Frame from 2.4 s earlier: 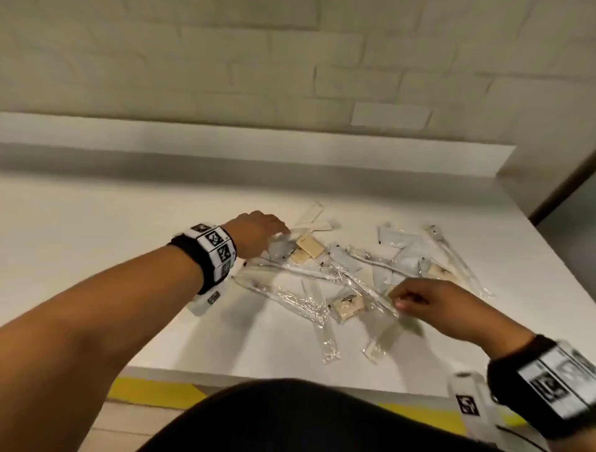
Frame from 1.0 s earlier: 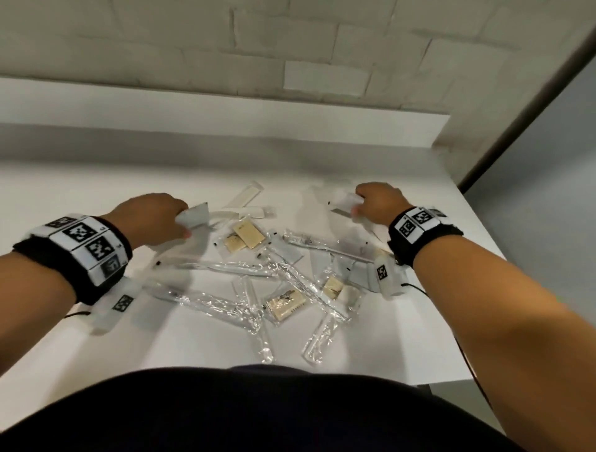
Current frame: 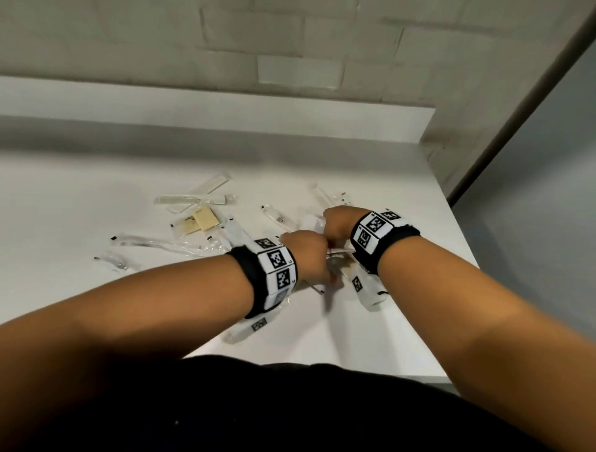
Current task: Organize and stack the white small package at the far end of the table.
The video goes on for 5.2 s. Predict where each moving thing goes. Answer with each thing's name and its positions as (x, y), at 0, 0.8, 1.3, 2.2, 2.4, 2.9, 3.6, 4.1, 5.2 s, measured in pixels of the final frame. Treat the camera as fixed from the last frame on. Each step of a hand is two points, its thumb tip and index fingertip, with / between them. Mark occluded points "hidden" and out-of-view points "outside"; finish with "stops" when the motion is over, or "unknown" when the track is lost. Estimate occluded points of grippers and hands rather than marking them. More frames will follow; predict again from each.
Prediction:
white sachets with printed border: (315, 226) (355, 184) (272, 172) (200, 166) (207, 168) (205, 161) (214, 161) (203, 167) (227, 149)
left hand: (340, 279)/(324, 262) (321, 245)/(318, 240) (280, 173)/(291, 166) (219, 181)/(227, 166) (224, 186)/(232, 168) (218, 175)/(224, 169) (209, 166)/(222, 165) (213, 175)/(218, 162) (216, 155)/(223, 162)
right hand: (330, 238)/(331, 234) (351, 198)/(353, 183) (281, 166)/(281, 162) (248, 155)/(237, 131) (230, 160)/(236, 139) (239, 185)/(248, 160) (228, 163)/(230, 151) (264, 168)/(245, 159) (232, 155)/(227, 139)

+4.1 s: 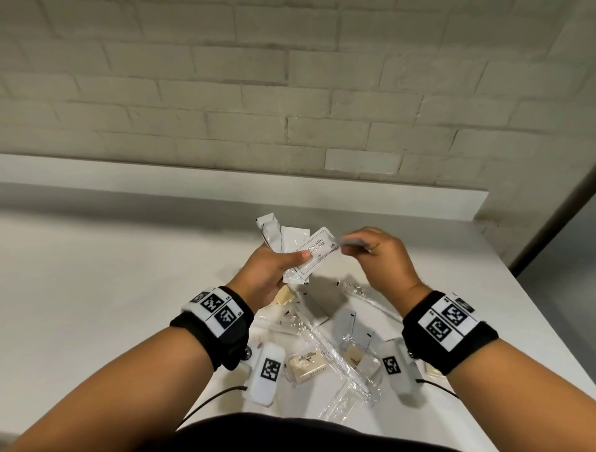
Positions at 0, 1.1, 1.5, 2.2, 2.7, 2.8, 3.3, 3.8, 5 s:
white sachets with printed border: (300, 250) (324, 236) (305, 239) (340, 244) (323, 243) (307, 248) (355, 250) (339, 246) (359, 245)
left hand: (309, 257)/(308, 244) (310, 239)/(313, 244) (302, 246)/(300, 232) (301, 246)/(316, 238) (312, 239)/(324, 255) (297, 230)/(318, 249) (298, 239)/(300, 234) (309, 261)/(314, 245) (304, 249)/(298, 244)
right hand: (352, 251)/(338, 244) (327, 240)/(326, 227) (337, 260)/(328, 250) (331, 242)/(338, 228) (323, 248)/(320, 229) (331, 248)/(316, 235) (348, 254)/(346, 241) (336, 235)/(335, 224) (352, 239)/(352, 226)

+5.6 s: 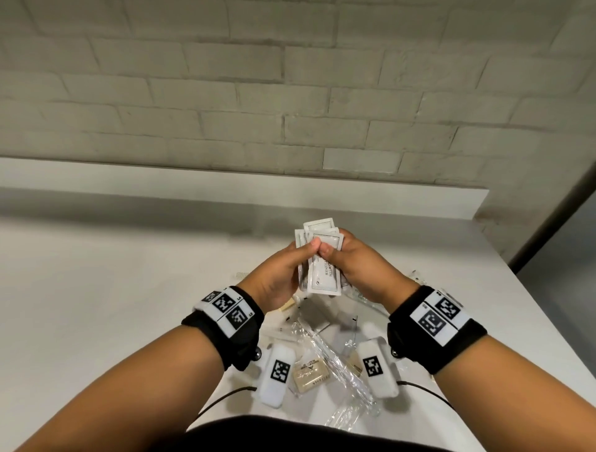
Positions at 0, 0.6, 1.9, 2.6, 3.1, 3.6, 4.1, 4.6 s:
white sachets with printed border: (320, 257) (315, 247) (308, 267) (309, 273) (281, 245) (257, 240) (238, 234) (250, 242)
left hand: (322, 239)/(331, 238) (334, 236)/(339, 234) (320, 257)/(333, 258) (317, 282)/(334, 262) (292, 249)/(289, 208) (265, 253)/(260, 205) (221, 222)/(213, 209) (233, 245)/(234, 237)
right hand: (317, 245)/(313, 234) (326, 237)/(317, 227) (298, 308)/(308, 203) (315, 250)/(303, 235) (295, 262)/(304, 227) (251, 282)/(255, 233) (239, 254)/(246, 236) (255, 251)/(254, 235)

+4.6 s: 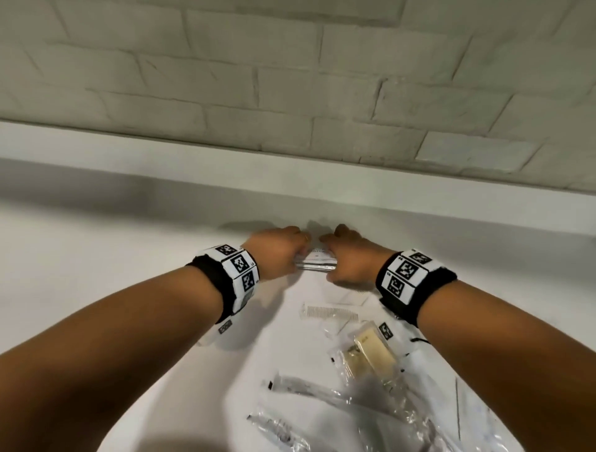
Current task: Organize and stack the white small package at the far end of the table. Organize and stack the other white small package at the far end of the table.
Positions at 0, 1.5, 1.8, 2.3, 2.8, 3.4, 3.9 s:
white sachets with printed border: (317, 258) (322, 203) stops
plain white narrow sachets: (499, 437) (499, 437) (499, 437) (499, 437) (499, 437) (480, 416) outside
left hand: (299, 265)/(300, 253) (305, 210)/(307, 202) (302, 212)/(301, 187) (327, 278)/(332, 259) (412, 385)/(414, 376) (409, 401)/(413, 364) (433, 392)/(413, 376)
right hand: (329, 275)/(322, 248) (335, 212)/(327, 191) (340, 218)/(348, 193) (414, 284)/(411, 266) (499, 425)/(480, 410) (486, 424)/(481, 402) outside/(494, 430)

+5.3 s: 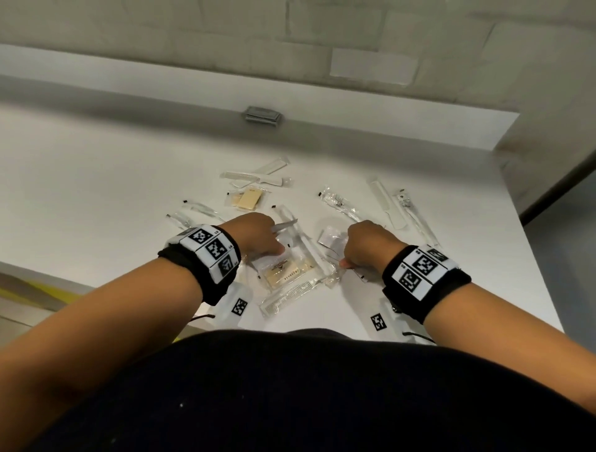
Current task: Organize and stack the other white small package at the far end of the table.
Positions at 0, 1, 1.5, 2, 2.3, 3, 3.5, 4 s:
plain white narrow sachets: (332, 240) (254, 148) (247, 142) (262, 137) (269, 133) (278, 138) (303, 135) (259, 132)
left hand: (281, 247)/(270, 244) (273, 148)/(284, 136) (262, 136)/(276, 137) (276, 140)/(287, 140) (280, 140)/(286, 136) (283, 158)/(292, 151) (262, 154)/(278, 145) (272, 138)/(281, 145)
right hand: (346, 260)/(352, 253) (263, 173)/(290, 151) (291, 155)/(281, 142) (284, 148)/(292, 144) (303, 138)/(302, 140) (302, 124)/(302, 125) (301, 136)/(302, 132) (262, 137)/(262, 129)

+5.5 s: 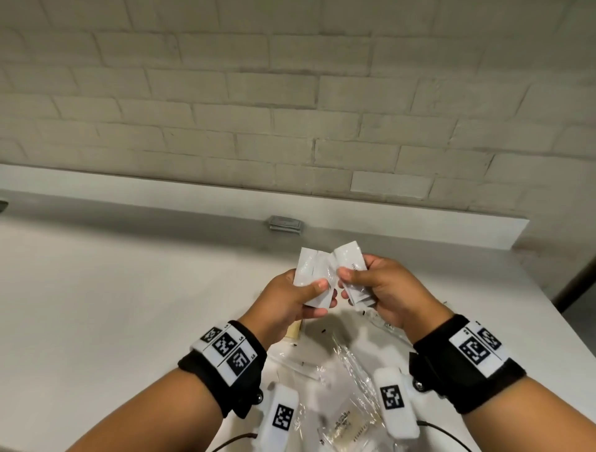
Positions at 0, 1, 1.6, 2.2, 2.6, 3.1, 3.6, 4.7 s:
plain white narrow sachets: (333, 273) (320, 260) (352, 261) (309, 274) (299, 284) (289, 279) (249, 247) (271, 255)
left hand: (326, 279)/(329, 273) (314, 258)/(313, 247) (306, 265)/(301, 256) (320, 252)/(334, 252) (314, 263)/(328, 262) (306, 269)/(308, 272) (260, 226)/(263, 211) (264, 262)/(263, 252)
right hand: (335, 276)/(334, 268) (323, 264)/(328, 252) (347, 250)/(341, 248) (302, 272)/(315, 238) (297, 342)/(285, 232) (284, 313)/(266, 226) (259, 255)/(263, 260) (267, 268)/(275, 258)

